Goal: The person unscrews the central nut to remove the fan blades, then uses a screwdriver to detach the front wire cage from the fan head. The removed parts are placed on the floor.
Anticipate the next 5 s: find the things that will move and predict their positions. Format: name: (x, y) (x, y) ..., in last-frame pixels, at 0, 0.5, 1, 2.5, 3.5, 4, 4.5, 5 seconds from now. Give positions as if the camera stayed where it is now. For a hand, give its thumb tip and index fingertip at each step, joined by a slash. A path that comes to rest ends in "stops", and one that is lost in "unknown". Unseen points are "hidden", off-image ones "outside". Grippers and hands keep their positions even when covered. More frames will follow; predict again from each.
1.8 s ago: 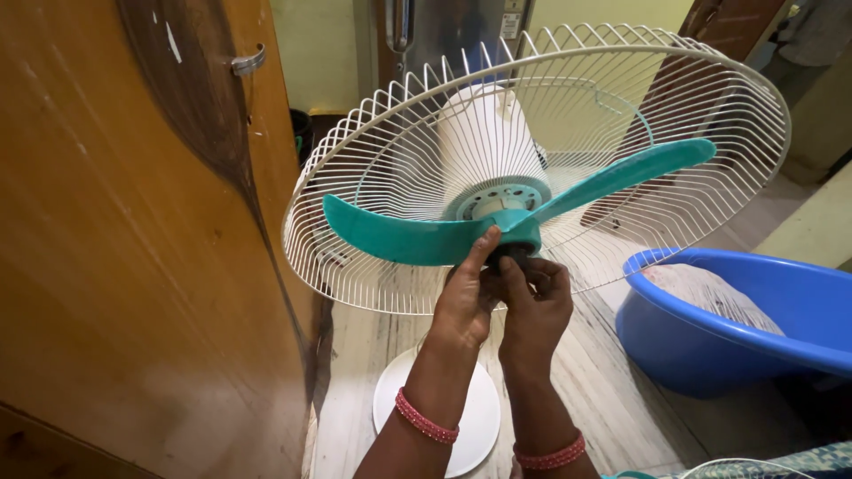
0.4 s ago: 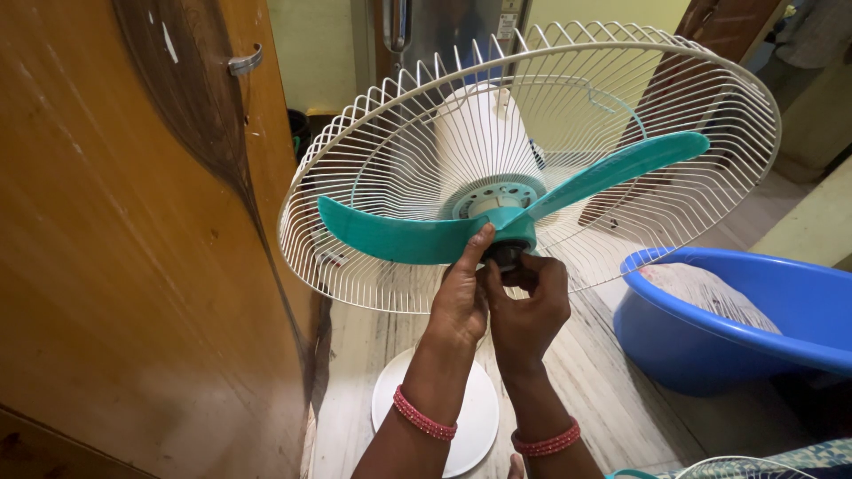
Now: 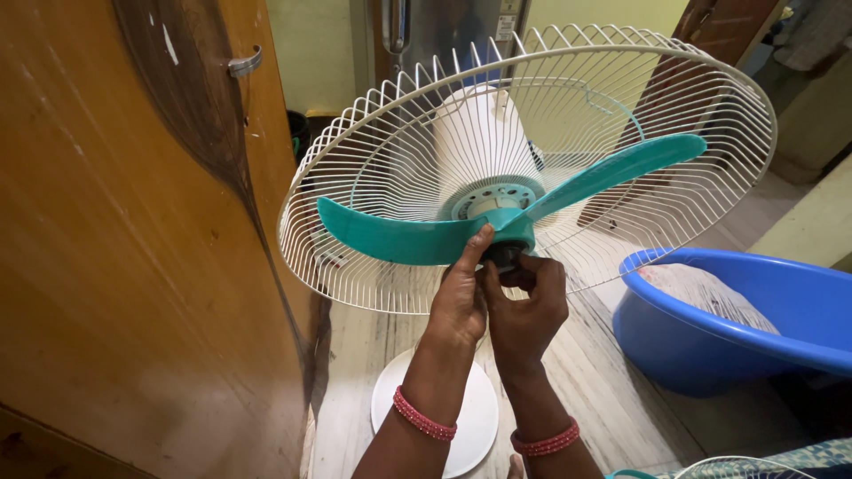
black fan blade nut: (505, 255) (504, 256) (502, 251) (476, 228) (476, 228) (476, 228) hidden hidden
teal plastic rim ring: (628, 474) (628, 474) (628, 474) (628, 474) outside outside outside outside
left hand: (484, 231)/(498, 234) (484, 232)/(499, 234) (476, 231)/(491, 236) (623, 372)/(635, 363) (627, 458)/(640, 449) (675, 472)/(670, 468) outside outside
right hand: (486, 265)/(514, 261) (488, 264)/(519, 260) (487, 263)/(516, 255) (654, 392)/(664, 378) outside outside outside outside

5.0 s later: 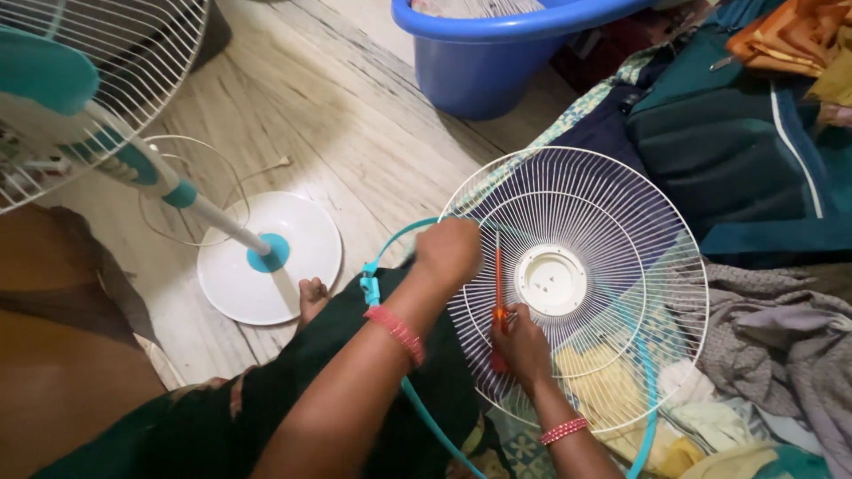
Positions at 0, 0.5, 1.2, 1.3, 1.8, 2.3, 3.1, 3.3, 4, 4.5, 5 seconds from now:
red-handled screwdriver: (499, 311) (529, 315) (615, 271) (634, 267) (599, 245) (558, 263) (545, 265) (543, 265) (542, 266) (535, 270) (534, 268)
left hand: (465, 248)/(465, 246) (499, 294)/(500, 282) (509, 315)/(527, 293) (506, 315)/(524, 293) (508, 319)/(529, 296) (506, 321)/(531, 302) (508, 318)/(529, 302) (507, 319)/(529, 303) (505, 318)/(530, 304) (508, 304)/(524, 294) (463, 244)/(465, 231)
right hand: (492, 328)/(507, 313) (538, 337)/(536, 328) (660, 305)/(684, 293) (696, 296)/(730, 288) (586, 276)/(594, 256) (556, 304)/(562, 258) (548, 292)/(554, 274) (545, 291)/(552, 275) (547, 289)/(552, 272) (538, 296)/(542, 277) (537, 291)/(539, 272)

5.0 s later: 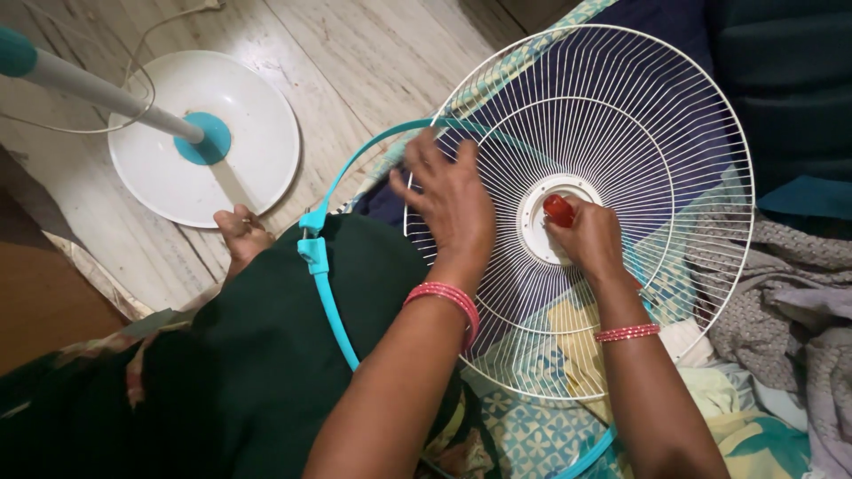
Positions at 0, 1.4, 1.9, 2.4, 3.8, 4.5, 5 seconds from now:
red-handled screwdriver: (558, 210) (545, 216) (546, 217) (547, 215) (544, 213) (548, 214) (622, 197)
left hand: (462, 173)/(467, 152) (445, 172)/(434, 131) (451, 174)/(437, 133) (471, 170)/(479, 142) (516, 234)/(522, 228) (513, 232)/(520, 225) (509, 235)/(521, 229)
right hand: (549, 228)/(555, 203) (533, 234)/(538, 217) (530, 232)/(538, 216) (527, 233)/(538, 218) (526, 234)/(541, 217) (532, 238)/(543, 224) (591, 207)/(618, 186)

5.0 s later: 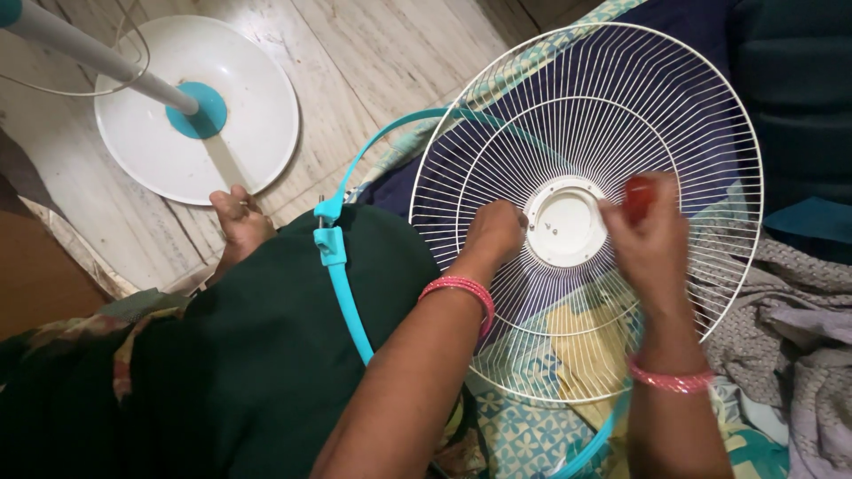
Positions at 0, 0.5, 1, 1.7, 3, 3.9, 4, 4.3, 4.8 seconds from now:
red-handled screwdriver: (636, 200) (673, 266) (651, 276) (647, 275) (630, 247) (630, 233) (631, 233) (625, 241) (620, 226)
left hand: (515, 230)/(528, 225) (515, 231)/(527, 226) (517, 230)/(526, 225) (518, 227)/(526, 224) (561, 244)/(615, 223) (586, 247)/(612, 224) (584, 238)/(607, 223) (583, 245)/(595, 225) (579, 243)/(608, 219)
right hand: (604, 208)/(633, 189) (698, 270)/(749, 260) (671, 291)/(723, 279) (667, 291)/(713, 277) (635, 269)/(670, 238) (648, 256)/(666, 201) (654, 257)/(672, 192) (619, 242)/(661, 187) (651, 248)/(664, 199)

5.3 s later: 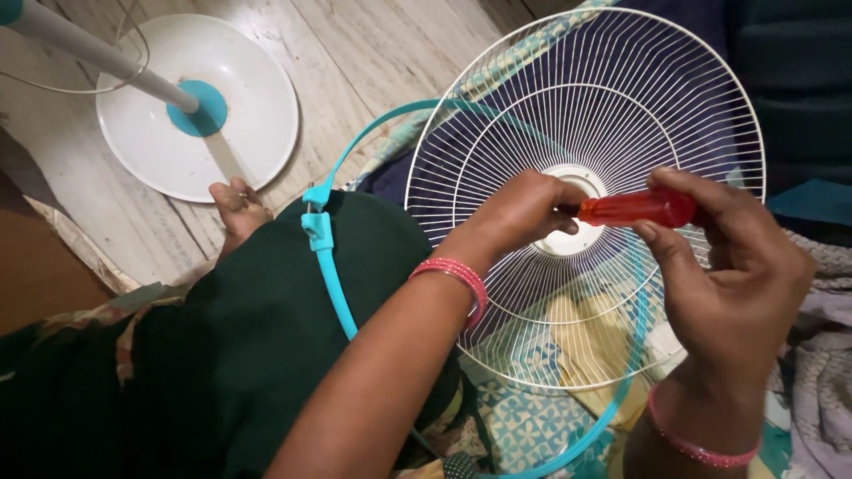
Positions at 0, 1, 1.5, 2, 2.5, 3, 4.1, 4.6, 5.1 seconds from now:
right hand: (634, 224)/(666, 169) (686, 226)/(677, 179) (675, 241)/(622, 212) (630, 219)/(664, 175) (667, 228)/(680, 192) (656, 231)/(682, 189) (657, 247)/(651, 191) (620, 224)/(656, 177) (636, 247)/(641, 178)

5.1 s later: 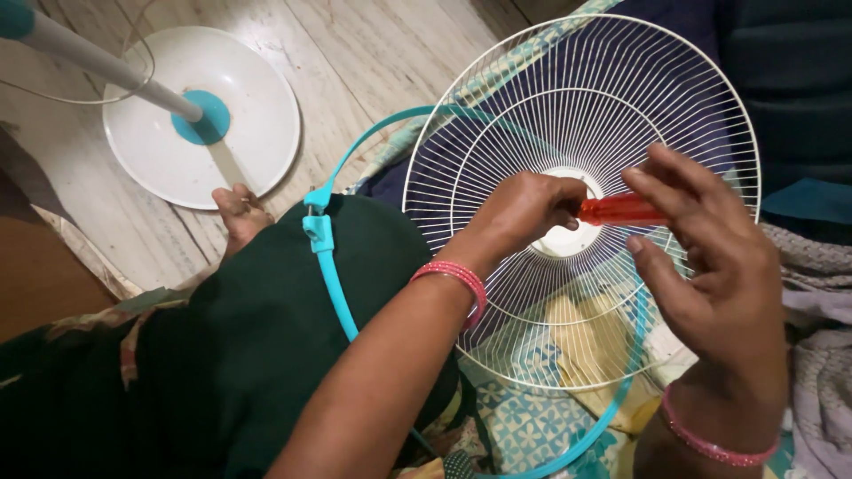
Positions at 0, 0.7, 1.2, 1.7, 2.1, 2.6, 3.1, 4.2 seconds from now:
red-handled screwdriver: (616, 210) (619, 212) (619, 214) (622, 217) (625, 215) (650, 221) (687, 226) (629, 224)
left hand: (577, 222)/(592, 201) (575, 222)/(590, 206) (575, 232)/(583, 208) (512, 210)/(516, 196) (494, 150)/(517, 107) (458, 130)/(440, 94) (457, 116)/(448, 100) (449, 142)/(455, 109)
right hand: (631, 242)/(634, 173) (662, 240)/(642, 181) (645, 226)/(640, 196) (664, 231)/(670, 198) (672, 224)/(680, 196) (706, 230)/(730, 202) (764, 226)/(800, 197) (675, 232)/(691, 205)

